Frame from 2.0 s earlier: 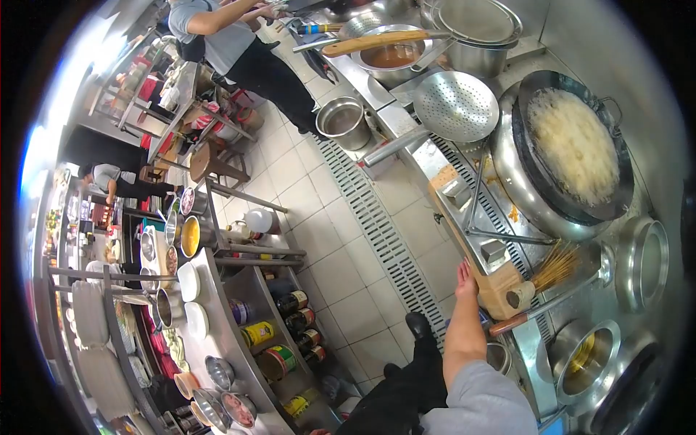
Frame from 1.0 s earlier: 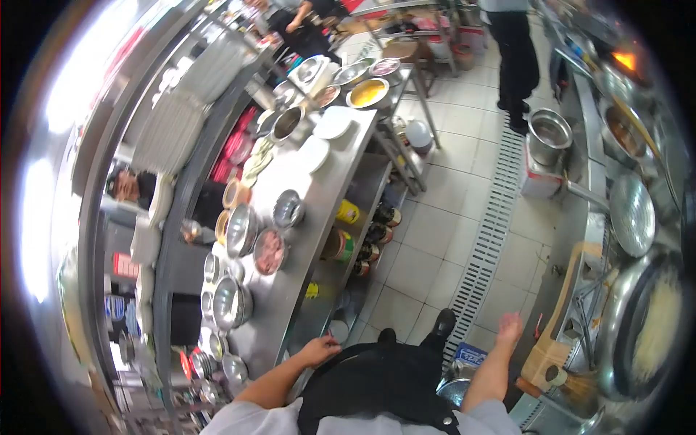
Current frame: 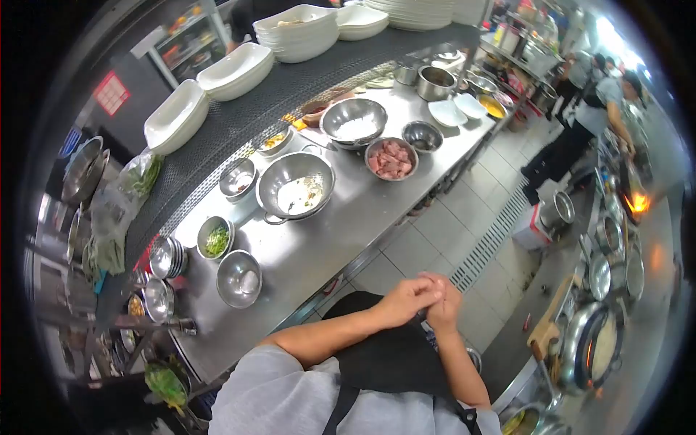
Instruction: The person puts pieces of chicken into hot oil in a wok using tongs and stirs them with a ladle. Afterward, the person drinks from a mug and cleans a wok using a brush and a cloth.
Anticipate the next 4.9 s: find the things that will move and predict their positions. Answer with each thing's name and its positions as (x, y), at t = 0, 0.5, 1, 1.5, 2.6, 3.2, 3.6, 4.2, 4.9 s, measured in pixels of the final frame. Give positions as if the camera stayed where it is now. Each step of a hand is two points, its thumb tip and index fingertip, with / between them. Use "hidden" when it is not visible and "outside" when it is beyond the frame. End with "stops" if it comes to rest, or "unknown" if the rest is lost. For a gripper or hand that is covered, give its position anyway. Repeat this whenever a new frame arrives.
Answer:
left hand: (436, 296)/(438, 301) (427, 340)/(411, 350) outside outside outside outside outside outside outside
right hand: (438, 281)/(426, 276) (414, 358)/(409, 349) outside outside outside outside outside outside outside

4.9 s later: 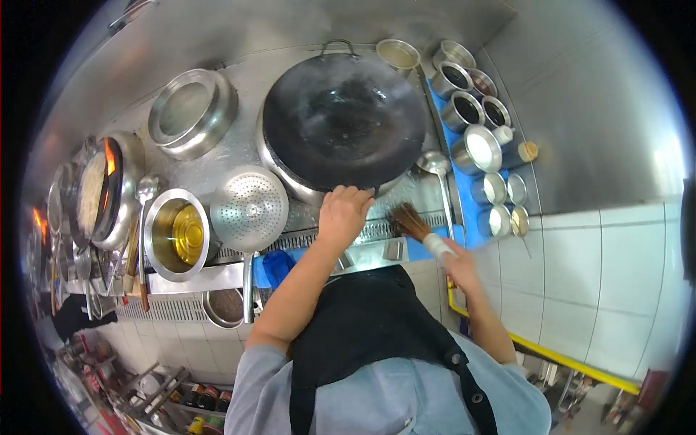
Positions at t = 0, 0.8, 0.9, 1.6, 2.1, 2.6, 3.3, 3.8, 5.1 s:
bamboo wok brush with white grip: (421, 232) (329, 113) (323, 134) (399, 126) (422, 127) (366, 144) (417, 109) (364, 142) (323, 150)
left hand: (369, 203)/(365, 198) (363, 199)/(358, 196) (363, 197)/(358, 194) (366, 199)/(361, 196) (365, 199)/(361, 196) (365, 198)/(361, 196) (372, 199)/(368, 197) (371, 198)/(366, 197) (279, 264)/(262, 257)
right hand: (441, 255)/(443, 237) (349, 138)/(344, 117) (351, 155)/(344, 131) (413, 150)/(405, 128) (444, 148)/(430, 125) (385, 161)/(375, 135) (439, 134)/(427, 111) (386, 161)/(373, 134) (350, 177)/(345, 148)

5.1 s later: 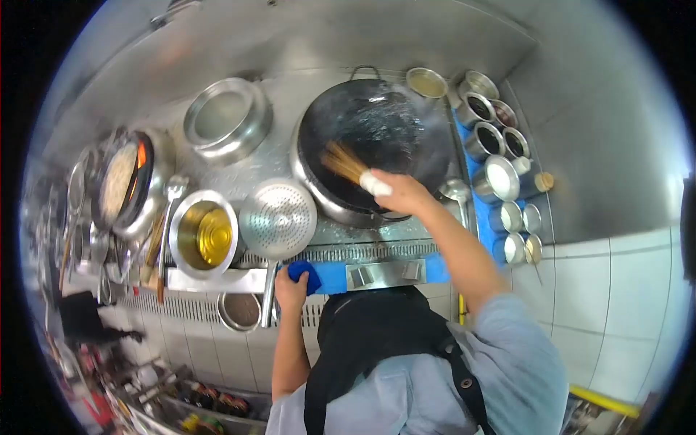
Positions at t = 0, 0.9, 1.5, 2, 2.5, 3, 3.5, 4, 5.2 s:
long steel ladle with wooden handle: (464, 220) (464, 220) (462, 235) (461, 210) (450, 246) (466, 237) (468, 229) (468, 229) hidden
bamboo wok brush with white grip: (355, 171) (478, 170) (440, 241) (440, 241) (440, 241) (440, 241) (440, 241) (440, 241) hidden
dark blue cloth: (303, 276) (372, 252) (393, 229) (401, 211) (392, 210) (368, 212) (393, 271) (386, 294) hidden
black two-handled wok: (373, 146) (373, 146) (381, 152) (397, 128) (408, 130) (378, 145) (373, 139) (373, 139) hidden
left hand: (303, 274)/(287, 266) (347, 233)/(365, 231) (388, 220)/(385, 218) (400, 207)/(384, 198) (389, 208)/(375, 193) (361, 205)/(354, 208) (398, 270)/(383, 257) (369, 355)/(356, 353) outside
right hand: (379, 198)/(376, 170) (484, 214)/(495, 190) (467, 288)/(470, 277) (480, 271)/(479, 265) (475, 296)/(476, 287) (475, 290)/(478, 287) (469, 280)/(470, 270) (406, 334)/(397, 327) (278, 370)/(280, 368)

